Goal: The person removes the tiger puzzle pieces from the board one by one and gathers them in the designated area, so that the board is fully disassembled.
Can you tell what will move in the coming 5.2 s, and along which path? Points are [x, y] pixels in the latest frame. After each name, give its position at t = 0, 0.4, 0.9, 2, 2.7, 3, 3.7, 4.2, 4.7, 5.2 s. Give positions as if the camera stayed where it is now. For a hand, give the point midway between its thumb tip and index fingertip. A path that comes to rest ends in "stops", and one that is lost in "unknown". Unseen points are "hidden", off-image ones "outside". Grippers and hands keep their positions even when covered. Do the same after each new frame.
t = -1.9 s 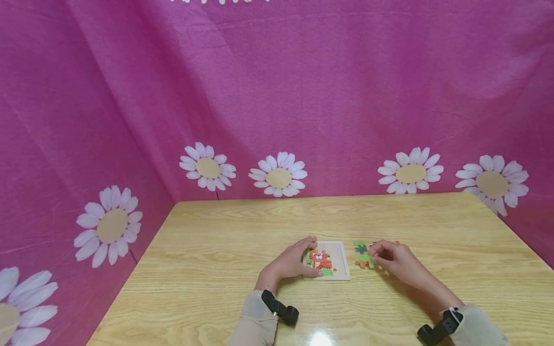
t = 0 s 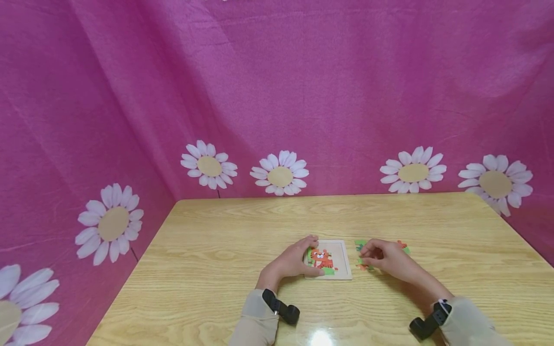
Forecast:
orange tiger body puzzle piece: [326, 259] [326, 259] [326, 259] [324, 259] [325, 258] [326, 258] [328, 257] [335, 257] [349, 258] [362, 258]
right hand: [360, 253] [350, 252] [336, 252] [326, 251] [327, 249] [328, 248] [330, 246] [338, 247] [350, 247] [362, 248]

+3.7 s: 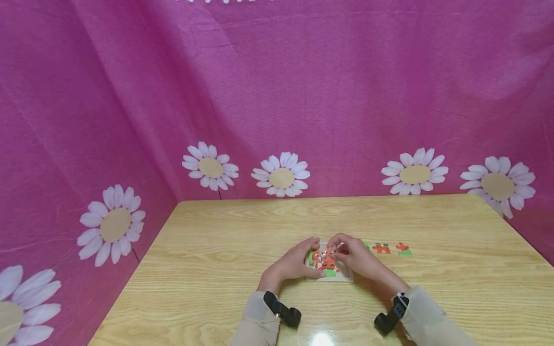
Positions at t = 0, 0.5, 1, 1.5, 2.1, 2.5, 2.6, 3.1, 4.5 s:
orange tiger body puzzle piece: [329, 259] [337, 259] [350, 260] [364, 260] [379, 264] [389, 265] [389, 265] [390, 267] hidden
right hand: [331, 248] [339, 248] [351, 249] [364, 250] [380, 251] [388, 253] [388, 253] [389, 255] [349, 257]

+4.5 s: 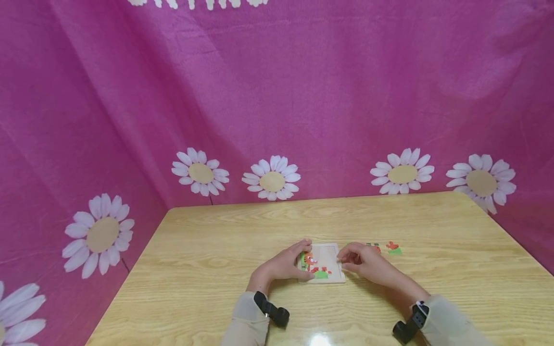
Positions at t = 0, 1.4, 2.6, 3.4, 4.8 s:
green puzzle piece with tiger paws: [321, 274] [319, 272] [323, 272] [336, 269] [376, 265]
right hand: [340, 258] [322, 265] [325, 262] [338, 259] [377, 255]

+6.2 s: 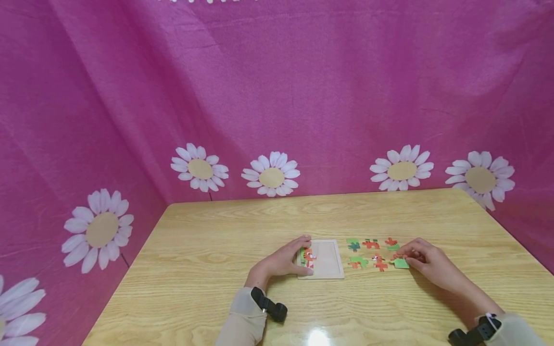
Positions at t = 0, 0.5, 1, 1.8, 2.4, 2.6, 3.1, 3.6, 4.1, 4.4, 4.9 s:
right hand: [399, 252] [399, 254] [395, 252] [357, 250] [330, 248] [322, 248] [312, 246] [312, 245] [311, 241] stops

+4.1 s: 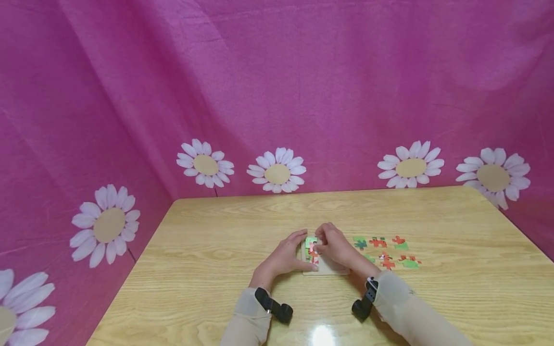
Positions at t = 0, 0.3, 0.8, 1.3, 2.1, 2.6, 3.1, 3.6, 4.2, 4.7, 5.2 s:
green corner puzzle piece with tiger ear: [311, 243] [312, 243] [311, 242] [313, 243] [333, 249] [345, 256] [360, 267] [370, 275] [371, 278] stops
right hand: [317, 238] [316, 238] [315, 237] [317, 237] [337, 241] [349, 248] [363, 260] [372, 267] [373, 270] [371, 268] [353, 257]

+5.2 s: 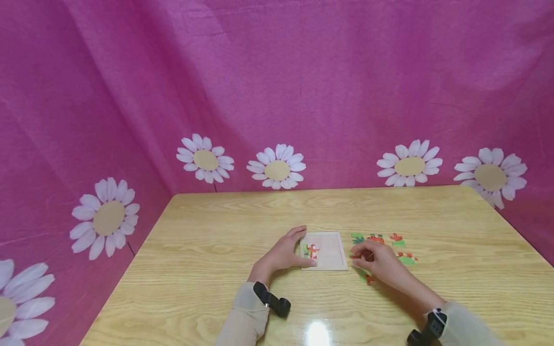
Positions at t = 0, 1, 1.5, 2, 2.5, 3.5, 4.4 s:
tiger cheek edge puzzle piece: [311, 250] [311, 250] [311, 251] [311, 250] [311, 250] [313, 251] [331, 252]
right hand: [352, 253] [317, 244] [315, 245] [316, 244] [317, 243] [319, 243] [336, 247]

